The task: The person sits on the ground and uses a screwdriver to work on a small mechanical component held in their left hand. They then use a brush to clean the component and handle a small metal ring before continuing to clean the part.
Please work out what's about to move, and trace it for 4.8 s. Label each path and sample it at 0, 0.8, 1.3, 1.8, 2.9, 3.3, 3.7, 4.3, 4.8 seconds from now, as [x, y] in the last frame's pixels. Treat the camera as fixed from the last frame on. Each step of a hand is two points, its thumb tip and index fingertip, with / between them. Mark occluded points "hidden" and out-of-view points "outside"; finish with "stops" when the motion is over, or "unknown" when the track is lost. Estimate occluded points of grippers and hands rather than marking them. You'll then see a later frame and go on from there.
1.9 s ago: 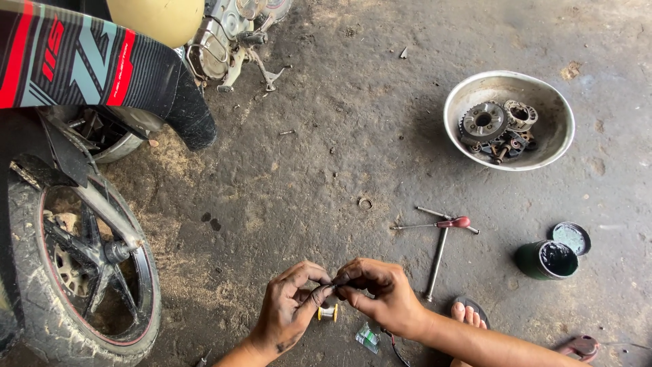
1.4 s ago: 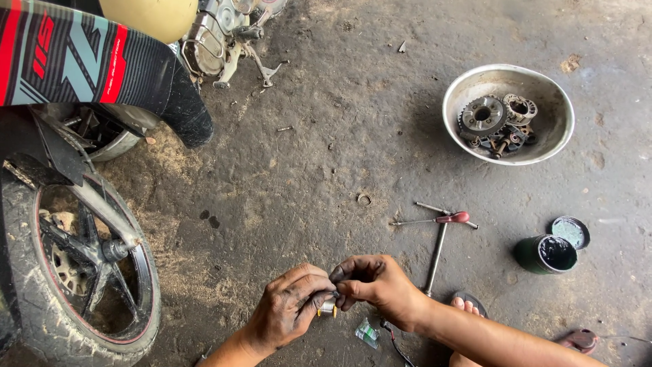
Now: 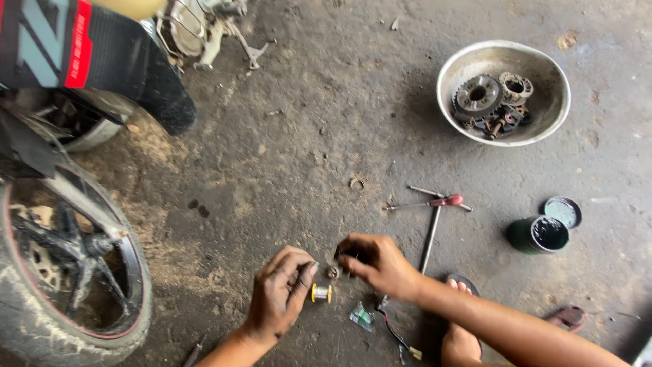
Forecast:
round metal motor housing with cable and yellow connector: [381, 302] [381, 302] [381, 302] [373, 290] [358, 255] [345, 253] [343, 258] [352, 263] [352, 266]
tiny dark metal part: [337, 258] [355, 232] [389, 222] [397, 234] [381, 252] hidden hidden hidden hidden
left hand: [312, 264]/[311, 265] [349, 245]/[345, 241] [394, 269]/[381, 247] [379, 308]/[376, 284] [371, 288]/[355, 237] [374, 267]/[355, 236] [369, 257]/[342, 240] [379, 265]/[348, 247] [375, 258]/[349, 249]
right hand: [342, 261]/[340, 256] [364, 231]/[357, 233] [390, 220]/[388, 220] [401, 237]/[397, 234] [389, 259]/[387, 246] [456, 224]/[456, 211] [402, 300]/[395, 286] [373, 296]/[366, 282] [368, 281]/[360, 263]

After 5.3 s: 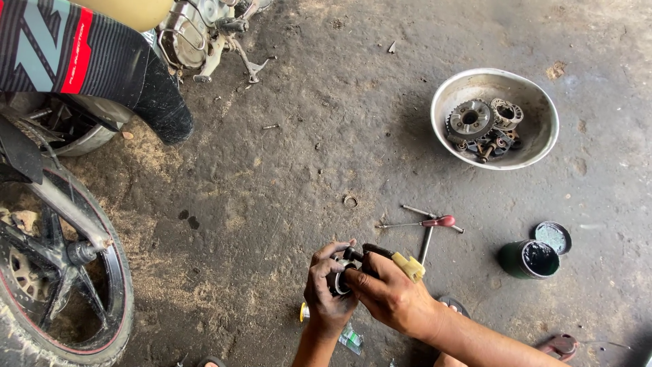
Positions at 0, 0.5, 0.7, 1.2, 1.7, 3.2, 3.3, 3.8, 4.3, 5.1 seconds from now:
right hand: [357, 293]/[346, 275] [360, 296]/[345, 272] [367, 293]/[355, 269] [372, 296]/[351, 272] [363, 284]/[348, 267] [359, 288]/[347, 266] [358, 293]/[348, 266] [362, 301]/[347, 267] stops

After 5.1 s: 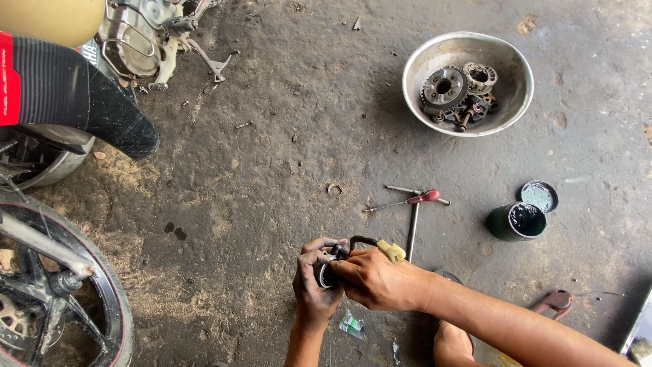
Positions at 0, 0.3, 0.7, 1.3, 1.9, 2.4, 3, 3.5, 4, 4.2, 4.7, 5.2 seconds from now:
round metal motor housing with cable and yellow connector: [327, 272] [326, 273] [323, 271] [320, 271] [323, 270] [322, 273] [322, 273] [331, 264] [329, 257] [334, 250] [344, 245] [342, 248]
left hand: [351, 266]/[328, 255] [351, 266]/[326, 255] [350, 266]/[325, 253] [350, 273]/[320, 254] [347, 271]/[315, 243] [345, 277]/[307, 236] [339, 287]/[311, 231] [320, 298]/[308, 231] [324, 267]/[311, 235] [338, 264]/[330, 226] [334, 249]/[337, 223] [335, 252]/[338, 226]
right hand: [347, 294]/[335, 271] [351, 296]/[330, 266] [349, 295]/[326, 265] [351, 295]/[323, 265] [349, 297]/[327, 268] [348, 301]/[326, 270] [338, 295]/[327, 274] [336, 292]/[333, 276] [345, 283]/[337, 262] [348, 275]/[345, 255] stops

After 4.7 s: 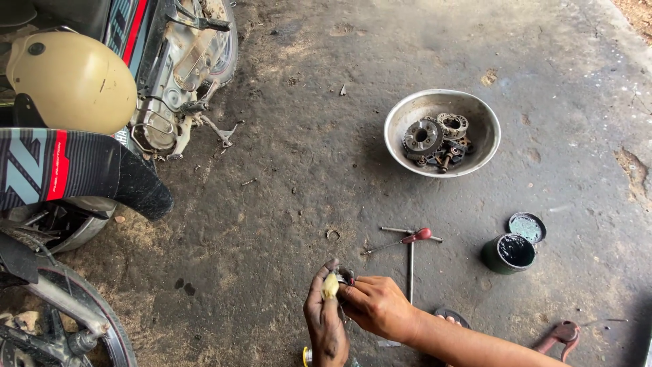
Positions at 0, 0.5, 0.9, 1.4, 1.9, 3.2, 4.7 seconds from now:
round metal motor housing with cable and yellow connector: [340, 283] [338, 286] [340, 289] [337, 292] [338, 301] [333, 296] [341, 281]
left hand: [331, 287]/[332, 263] [332, 291]/[333, 265] [343, 307]/[328, 261] [343, 310]/[323, 267] [347, 319]/[323, 279] [340, 317]/[317, 277] [345, 299]/[337, 281]
right hand: [345, 311]/[337, 290] [346, 307]/[339, 286] [350, 310]/[342, 286] [351, 307]/[344, 291] [354, 315]/[353, 303] [349, 307]/[344, 294] [355, 303]/[348, 280]

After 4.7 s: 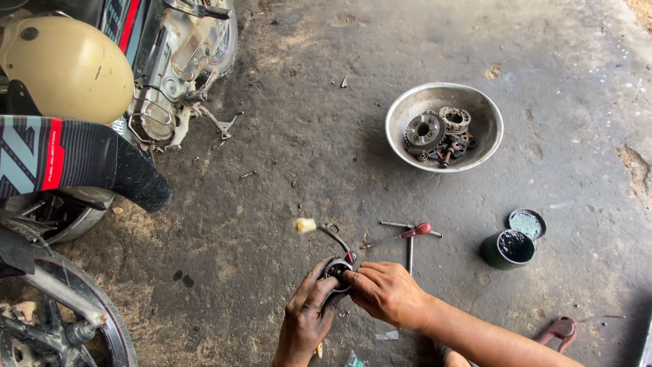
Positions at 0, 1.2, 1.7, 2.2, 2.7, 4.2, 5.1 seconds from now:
round metal motor housing with cable and yellow connector: [339, 275] [340, 277] [333, 290] [338, 290] stops
left hand: [343, 293]/[335, 275] [336, 295]/[336, 277] [326, 310]/[331, 298] [331, 313]/[334, 301] [327, 315]/[331, 303] [335, 310]/[314, 304] [334, 310]/[313, 298]
right hand: [353, 297]/[346, 274] [358, 300]/[344, 273] [360, 283]/[362, 271] [370, 327]/[379, 313] [359, 321]/[359, 310] [351, 312]/[358, 304] [350, 314]/[363, 306]

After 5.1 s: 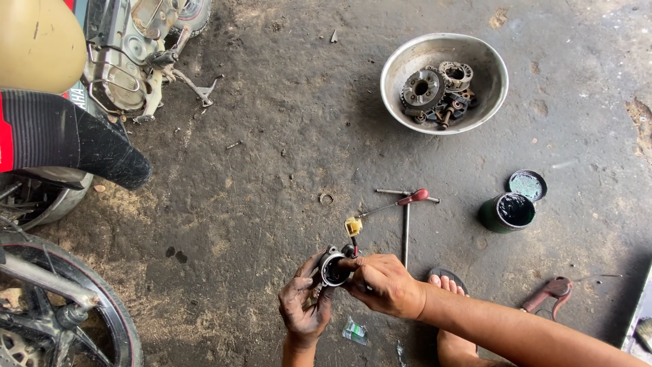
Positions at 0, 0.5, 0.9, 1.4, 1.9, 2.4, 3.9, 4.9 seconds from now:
round metal motor housing with cable and yellow connector: [335, 268] [328, 268] [326, 269] [328, 270] [330, 273] [326, 263] [330, 265] [300, 259]
left hand: [331, 287]/[308, 276] [325, 286]/[297, 277] [322, 286]/[297, 282] [324, 290]/[292, 274] [335, 286]/[319, 251] [335, 282]/[309, 253] [335, 280]/[321, 251] [306, 272]/[300, 246]
right hand: [347, 290]/[361, 282] [342, 288]/[343, 274] [342, 288]/[344, 274] [344, 289]/[357, 284] [346, 293]/[353, 284] [347, 290]/[340, 273] [345, 266]/[349, 253] [380, 274]/[383, 271]

